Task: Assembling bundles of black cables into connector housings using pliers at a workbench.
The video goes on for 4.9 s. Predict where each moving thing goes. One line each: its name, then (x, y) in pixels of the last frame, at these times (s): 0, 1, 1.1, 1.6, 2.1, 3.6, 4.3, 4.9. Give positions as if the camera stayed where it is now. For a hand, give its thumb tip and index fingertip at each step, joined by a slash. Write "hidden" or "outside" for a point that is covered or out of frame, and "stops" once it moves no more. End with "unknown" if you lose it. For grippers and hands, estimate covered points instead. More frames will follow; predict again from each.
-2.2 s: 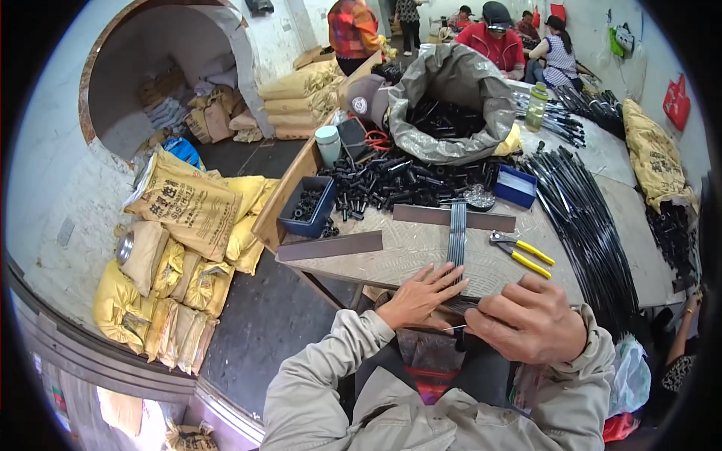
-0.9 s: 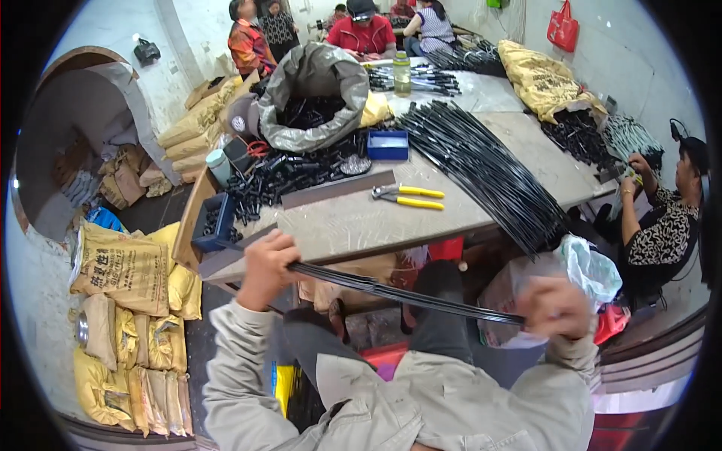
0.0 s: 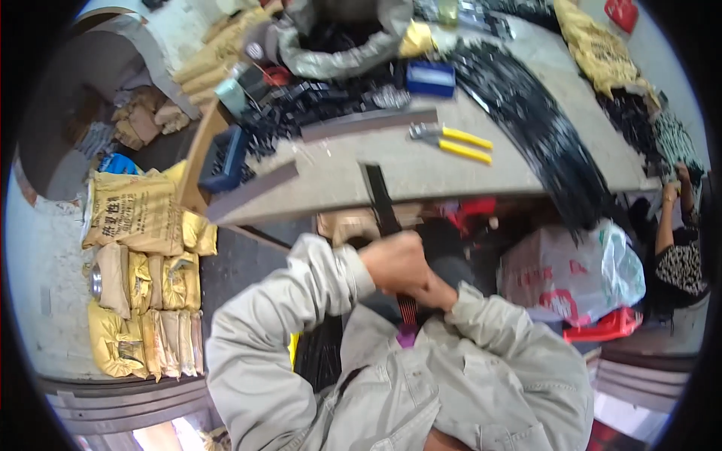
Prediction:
bundle of thin black rods: (397, 265) (400, 327) (397, 329) (395, 323) (386, 310) (388, 313) (393, 318) (394, 318)
black plastic tube housing: hidden hidden hidden hidden hidden (497, 132) (421, 172) (422, 176)
left hand: (410, 287)/(406, 278) (387, 236)/(401, 233) (387, 238)/(401, 230) (396, 240)/(406, 235) (385, 229)/(394, 222) (388, 232)/(397, 231) stops
right hand: (403, 289)/(396, 286) (404, 223)/(400, 210) (402, 223)/(398, 216) (410, 225)/(406, 220) (309, 92)/(302, 90) (489, 114)/(487, 120) (405, 163)/(406, 160) (407, 166)/(407, 163)

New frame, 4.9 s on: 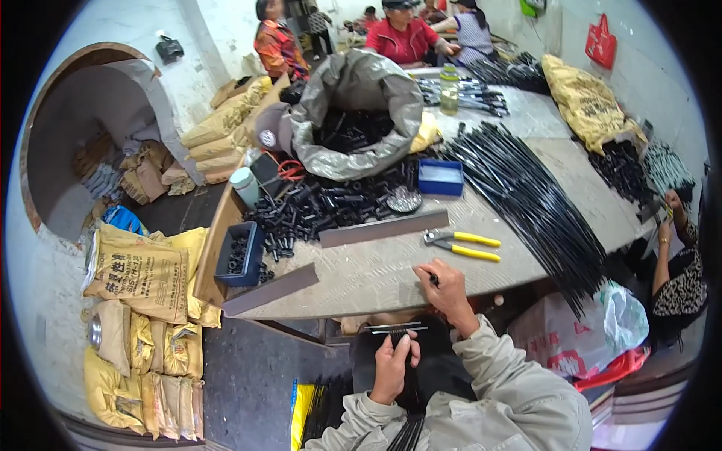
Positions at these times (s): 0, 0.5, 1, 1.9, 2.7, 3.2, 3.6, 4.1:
black plastic tube housing: (434, 280) (452, 255) (587, 187) (448, 285) (539, 249) (492, 300) (457, 331) hidden
right hand: (420, 271)/(421, 268) (432, 253)/(425, 248) (574, 172)/(575, 151) (433, 275)/(429, 270) (557, 221)/(558, 206) (585, 268)/(585, 258) (443, 323)/(437, 318) (430, 344)/(427, 339)

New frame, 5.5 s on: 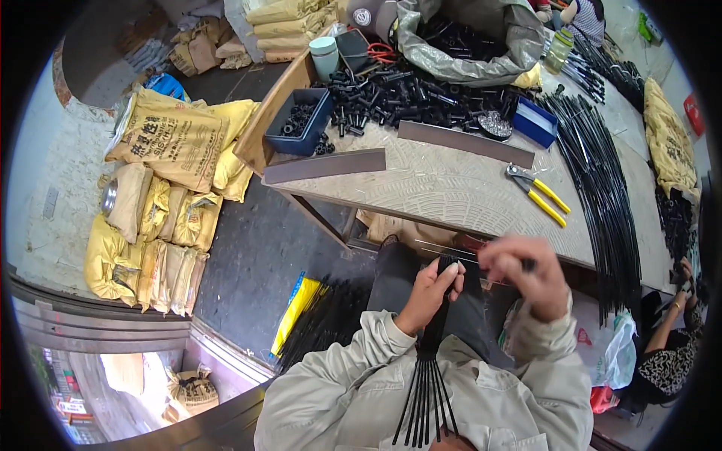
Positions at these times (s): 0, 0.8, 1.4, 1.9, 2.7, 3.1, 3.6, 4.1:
bundle of thin black rods: (428, 352) (425, 345) (431, 354) (443, 352) (447, 351) (453, 352) stops
black plastic tube housing: (527, 265) (537, 281) (543, 292) (533, 237) (505, 231) (495, 235) (487, 234) (483, 239)
small black plastic connector: hidden hidden hidden (500, 237) (478, 243) (470, 254) (467, 251) hidden
left hand: (458, 265)/(466, 273) (444, 265)/(450, 269) (458, 266)/(464, 272) (449, 253)/(460, 264) (461, 273)/(462, 271) (468, 284)/(466, 264) (470, 284)/(464, 262) (466, 279)/(460, 267)
right hand: (498, 257)/(488, 260) (388, 96)/(395, 88) (513, 284)/(518, 270) (512, 227)/(505, 218) (485, 227)/(474, 225) (473, 235)/(468, 236) (465, 236)/(466, 238) (457, 246)/(465, 246)

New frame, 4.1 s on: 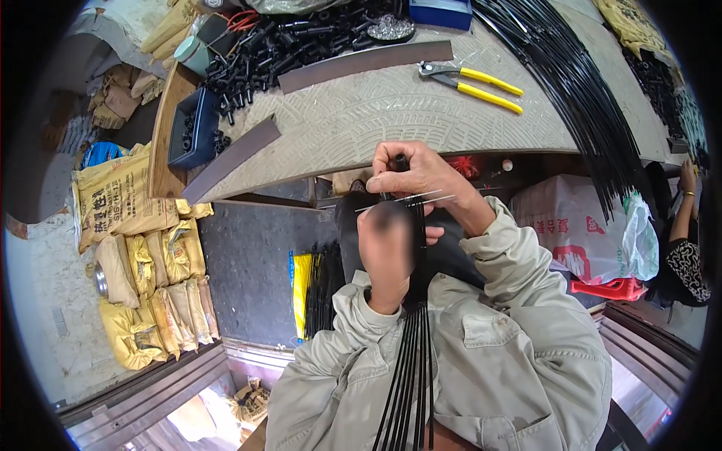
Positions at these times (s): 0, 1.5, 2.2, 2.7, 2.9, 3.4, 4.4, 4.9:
bundle of thin black rods: (417, 304) (410, 304) (412, 307) (410, 306) (409, 306) (411, 307) (411, 310) (405, 313)
black plastic tube housing: (402, 166) (447, 197) (453, 206) (424, 215) (424, 214) (420, 231) (420, 229) (375, 170)
small black plastic connector: hidden (372, 187) (373, 192) (371, 193) (372, 194) (365, 201) (372, 209) (390, 204)
left hand: (400, 220)/(392, 207) (387, 213)/(380, 197) (385, 219)/(376, 203) (380, 217)/(369, 202) (379, 221)/(369, 204) (370, 219)/(364, 208) (373, 224)/(369, 204) (387, 222)/(389, 210)
right hand: (371, 188)/(383, 182) (422, 184)/(418, 176) (427, 190)/(413, 186) (391, 219)/(394, 210) (390, 224)/(392, 223) (384, 230)/(385, 227) (390, 230)/(386, 220) (366, 172)/(343, 159)

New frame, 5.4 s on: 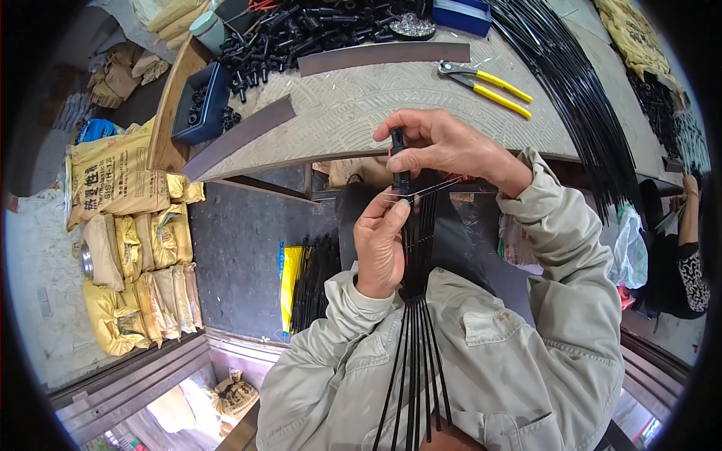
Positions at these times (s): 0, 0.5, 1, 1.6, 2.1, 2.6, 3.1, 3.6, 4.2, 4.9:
bundle of thin black rods: (414, 299) (413, 300) (412, 296) (415, 298) (418, 296) (421, 300) (393, 269) (356, 237) (351, 256) (344, 259)
black plastic tube housing: (399, 152) (388, 156) (376, 164) (344, 176) (339, 180) (348, 186) (368, 166) (353, 191) (315, 199) (306, 201)
small black plastic connector: (404, 191) (394, 190) (384, 196) (360, 206) (355, 207) (362, 218) (375, 198) hidden hidden hidden
left hand: (403, 205)/(402, 186) (395, 206)/(391, 185) (381, 207)/(383, 187) (353, 218)/(359, 195) (351, 220)/(366, 193) (358, 227)/(371, 197) (298, 251)/(347, 189) (361, 220)/(346, 196) (326, 220)/(316, 206) (338, 230)/(314, 215)
right hand: (394, 169)/(378, 142) (378, 173)/(378, 136) (395, 211)/(424, 139) (386, 214)/(383, 212) (379, 224)/(379, 214) (383, 231)/(370, 222) (384, 216)/(378, 212) (366, 224)/(375, 215) (339, 229)/(347, 223) (339, 227)/(346, 225)

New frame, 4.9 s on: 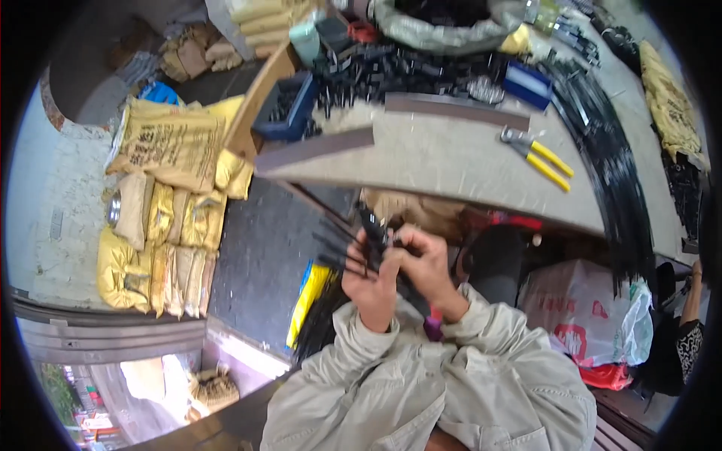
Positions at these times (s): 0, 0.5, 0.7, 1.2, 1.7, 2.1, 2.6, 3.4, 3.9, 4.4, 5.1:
bundle of thin black rods: (389, 280) (396, 267) (396, 266) (408, 269) (398, 270) (400, 266) (384, 262) (370, 273) (401, 263) (451, 279) (453, 275)
black plastic tube housing: (370, 222) (387, 218) (386, 225) (400, 228) (395, 235) (406, 235) (386, 240) (355, 257) (399, 249) (461, 273) (466, 268)
left hand: (394, 253)/(376, 236) (395, 244)/(390, 232) (396, 246)/(387, 238) (403, 252)/(402, 241) (404, 255)/(398, 240) (406, 257)/(402, 244) (388, 262)/(396, 247) (389, 286)/(390, 255) (424, 251)/(416, 244) (460, 280)/(460, 261) (467, 278)/(464, 256)
right hand: (391, 253)/(398, 253) (401, 251)/(408, 243) (402, 256)/(404, 252) (410, 257)/(411, 254) (405, 267)/(411, 260) (410, 263)/(414, 258) (398, 270)/(406, 264) (386, 281)/(394, 247) (417, 276)/(419, 250) (418, 298)/(421, 279) (418, 270)/(422, 263)

